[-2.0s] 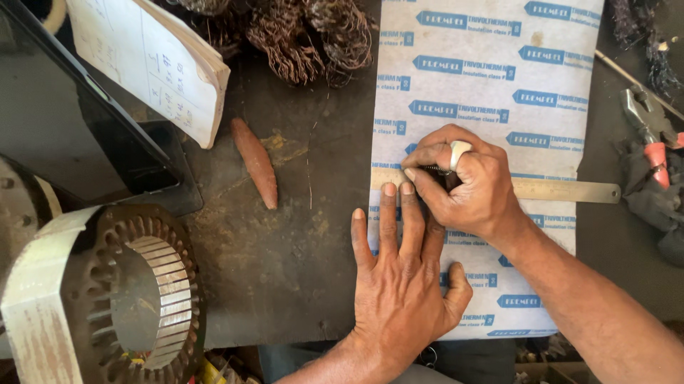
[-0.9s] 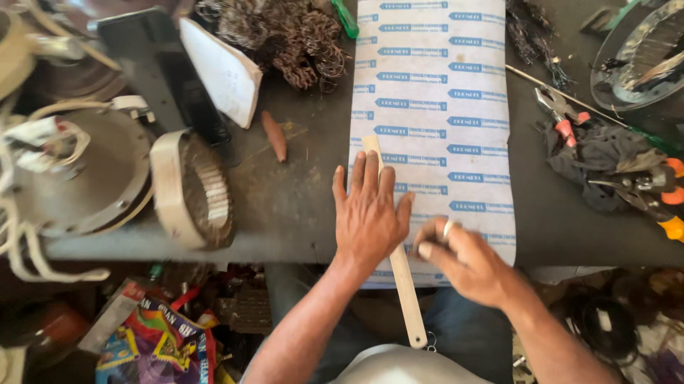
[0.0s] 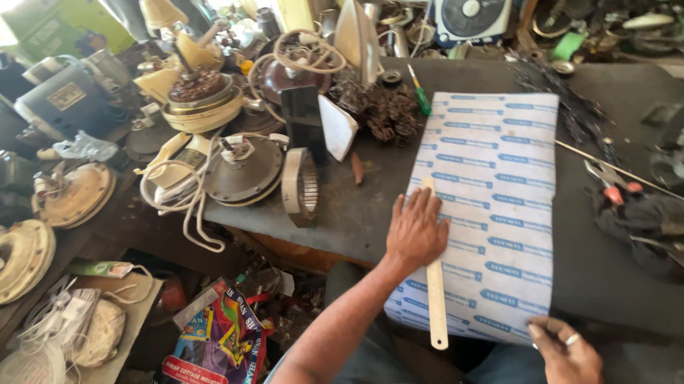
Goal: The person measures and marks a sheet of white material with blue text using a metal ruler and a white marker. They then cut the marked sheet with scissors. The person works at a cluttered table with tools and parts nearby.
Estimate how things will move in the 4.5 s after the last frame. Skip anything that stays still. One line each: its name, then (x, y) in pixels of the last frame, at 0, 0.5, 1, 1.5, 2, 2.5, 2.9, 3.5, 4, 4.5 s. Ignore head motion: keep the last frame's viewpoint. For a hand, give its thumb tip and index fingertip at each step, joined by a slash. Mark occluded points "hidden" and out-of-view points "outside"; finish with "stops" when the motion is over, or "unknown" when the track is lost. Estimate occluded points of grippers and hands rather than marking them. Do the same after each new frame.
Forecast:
steel ruler: (434, 262) (430, 266) (398, 253) (405, 249) (406, 244) (406, 243) (404, 238) (404, 236) (407, 237) (406, 246)
small dark marker pen: (548, 335) (550, 342) (475, 227) (444, 237) (432, 237) (431, 235) (427, 241) (427, 240) (433, 241) (429, 249)
left hand: (446, 221)/(436, 200) (441, 228)/(432, 206) (402, 246)/(406, 207) (402, 260)/(415, 207) (403, 259)/(415, 205) (405, 250)/(413, 194) (405, 248)/(408, 187) (405, 255)/(408, 185) (404, 260)/(410, 189) (404, 261)/(409, 191)
right hand: (536, 331)/(537, 325) (539, 333)/(542, 326) (465, 223)/(465, 220) (436, 234)/(434, 230) (422, 238)/(421, 233) (421, 235)/(420, 229) (418, 240)/(417, 234) (419, 238)/(416, 231) (422, 240)/(422, 236) (420, 246)/(419, 241)

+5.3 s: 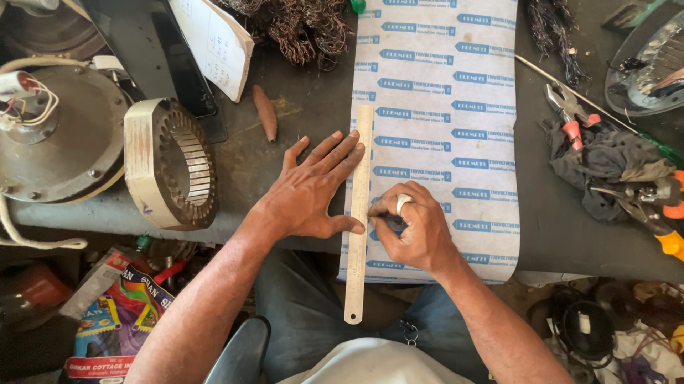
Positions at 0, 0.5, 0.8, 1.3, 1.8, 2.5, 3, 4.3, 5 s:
steel ruler: (359, 212) (360, 209) (361, 210) (364, 219) (434, 205) (433, 192) (442, 194) (441, 158) (438, 154)
white insulation sheet with blue print: (432, 133) (432, 133) (432, 133) (432, 133) (432, 133) (416, 177) (431, 193) (429, 171) (429, 171)
small dark marker pen: (389, 220) (387, 190) (388, 107) (391, 320) (484, 257) (511, 243) (528, 234) (491, 196) (492, 192)
left hand: (362, 235)/(357, 146) (361, 232)/(356, 142) (364, 233)/(357, 144) (367, 244)/(364, 154) (363, 295)/(322, 275) (354, 282)/(329, 264) (368, 288)/(355, 266) (404, 193)/(386, 156) (403, 189)/(383, 155)
right hand: (380, 221)/(376, 215) (378, 191)/(376, 186) (380, 109)/(378, 108) (381, 324)/(381, 315) (476, 251)/(473, 246) (475, 245)/(472, 240) (516, 243)/(511, 237) (484, 192)/(483, 190) (483, 184)/(488, 190)

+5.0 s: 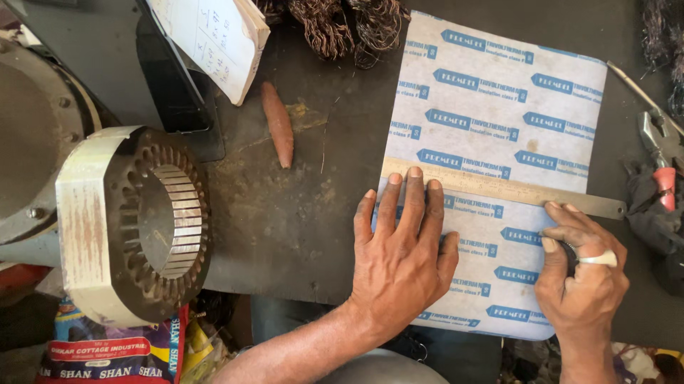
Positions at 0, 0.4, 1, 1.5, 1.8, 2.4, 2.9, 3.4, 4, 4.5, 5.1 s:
steel ruler: (503, 189) (503, 188) (505, 189) (506, 188) (510, 191) (510, 181) (510, 182) (512, 182) (517, 197) (512, 210) (508, 159)
white insulation sheet with blue print: (486, 203) (486, 203) (486, 203) (486, 203) (486, 203) (486, 203) (486, 203) (486, 203) (486, 203) (473, 232) (450, 218)
small dark marker pen: (560, 244) (564, 246) (554, 238) (575, 241) (486, 181) (448, 159) (445, 163) (445, 165) (490, 150) (510, 254) (518, 180)
left hand: (453, 239)/(431, 186) (451, 235)/(435, 187) (451, 234)/(434, 187) (448, 232)/(430, 188) (448, 234)/(432, 189) (451, 229)/(434, 184) (449, 230)/(431, 189) (450, 232)/(433, 190) (450, 235)/(438, 190) (440, 233)/(431, 193) (435, 187)/(428, 146)
right hand: (549, 230)/(554, 239) (549, 231)/(554, 241) (544, 235)/(551, 224) (557, 223)/(563, 220) (474, 179)/(468, 170) (428, 155)/(428, 145) (424, 160)/(424, 148) (425, 161)/(427, 150) (462, 150)/(460, 138) (500, 250)/(505, 238) (517, 186)/(526, 168)

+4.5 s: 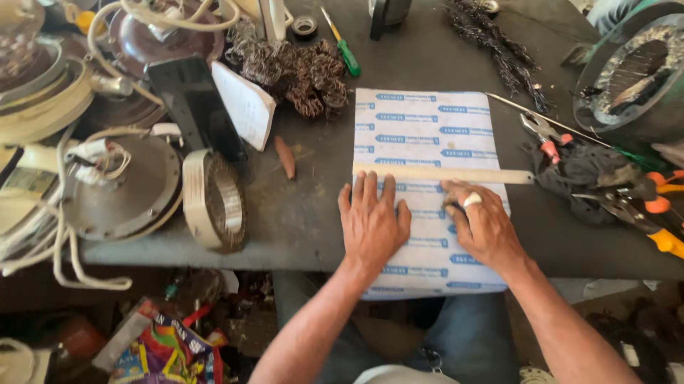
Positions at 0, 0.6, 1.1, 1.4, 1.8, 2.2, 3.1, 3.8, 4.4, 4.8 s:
steel ruler: (444, 174) (440, 149) (417, 180) (412, 181) (403, 203) (405, 204) (389, 258) (386, 241) (387, 238) (386, 229)
white insulation sheet with blue print: (430, 203) (422, 208) (423, 206) (416, 209) (423, 203) (437, 214) (441, 179) stops
small dark marker pen: (455, 207) (456, 165) (470, 219) (478, 251) (493, 310) (518, 281) (451, 207) (413, 217) (412, 225) (413, 226)
left hand: (402, 203)/(388, 176) (397, 179)/(385, 154) (386, 181)/(372, 157) (386, 184)/(375, 157) (396, 182)/(376, 163) (392, 186)/(382, 163) (390, 273)/(367, 192) (390, 258)/(367, 177) (388, 251)/(369, 176) (388, 235)/(368, 168)
right hand: (448, 207)/(446, 194) (458, 170)/(457, 155) (453, 233)/(454, 229) (462, 211)/(464, 204) (481, 304)/(487, 299) (506, 283)/(504, 278) (440, 206)/(440, 202) (401, 221)/(400, 218) (403, 229)/(402, 225) (405, 228)/(403, 223)

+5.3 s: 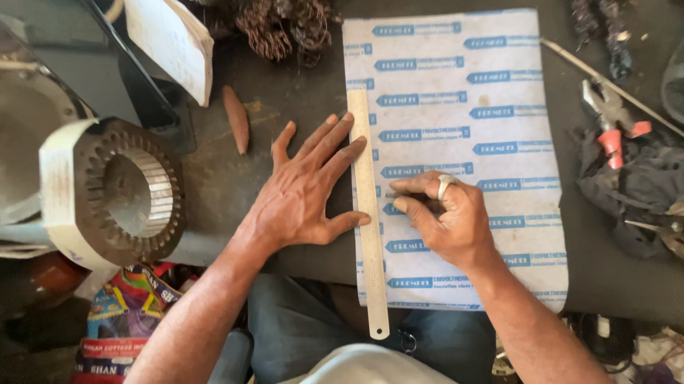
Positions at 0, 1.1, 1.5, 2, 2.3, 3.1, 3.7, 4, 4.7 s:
steel ruler: (368, 211) (370, 202) (372, 210) (370, 211) (372, 211) (374, 227) (380, 231) (391, 231) (418, 243)
white insulation sheet with blue print: (453, 155) (453, 155) (453, 155) (453, 155) (453, 155) (453, 155) (453, 155) (453, 155) (431, 220)
small dark marker pen: (417, 198) (411, 217) (407, 224) (405, 223) (405, 222) (398, 168) (420, 337) (433, 332) (459, 322)
left hand: (371, 221)/(359, 135) (375, 229)/(361, 133) (375, 229)/(363, 135) (376, 231)/(359, 136) (377, 230)/(361, 135) (377, 244)/(361, 150) (379, 251)/(367, 155) (362, 243)/(352, 191) (328, 307)/(324, 286)
right hand: (399, 200)/(395, 186) (394, 218)/(393, 213) (394, 222)/(400, 220) (394, 223)/(398, 220) (395, 222)/(401, 219) (387, 167)/(385, 161) (407, 331)/(413, 329) (406, 291)/(405, 286) (453, 323)/(449, 311)

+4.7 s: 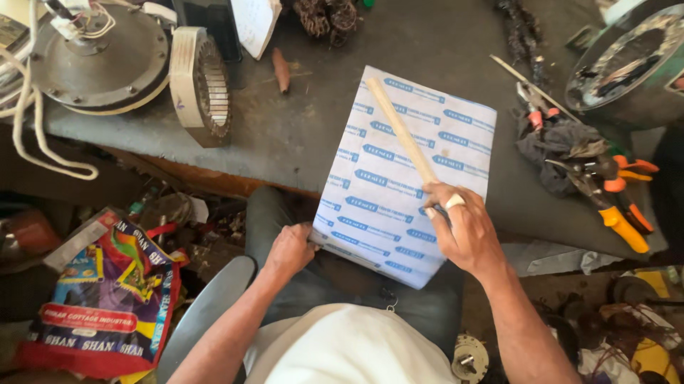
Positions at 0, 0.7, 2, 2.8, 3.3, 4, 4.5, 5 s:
steel ruler: (407, 145) (416, 134) (428, 112) (430, 108) (425, 94) stops
small dark marker pen: (436, 209) (463, 188) (472, 159) (471, 155) (474, 140) (392, 77) stops
left hand: (320, 244)/(318, 226) (396, 128)/(394, 96) (391, 133)/(379, 90) (391, 132)/(378, 91) (389, 134)/(377, 91) (389, 133)/(377, 97) (391, 135)/(378, 102) (390, 136)/(377, 102)
right hand: (431, 212)/(429, 200) (458, 184)/(455, 178) (464, 158)/(469, 154) (463, 156)/(470, 148) (455, 137)/(462, 133) (382, 76)/(379, 67) stops

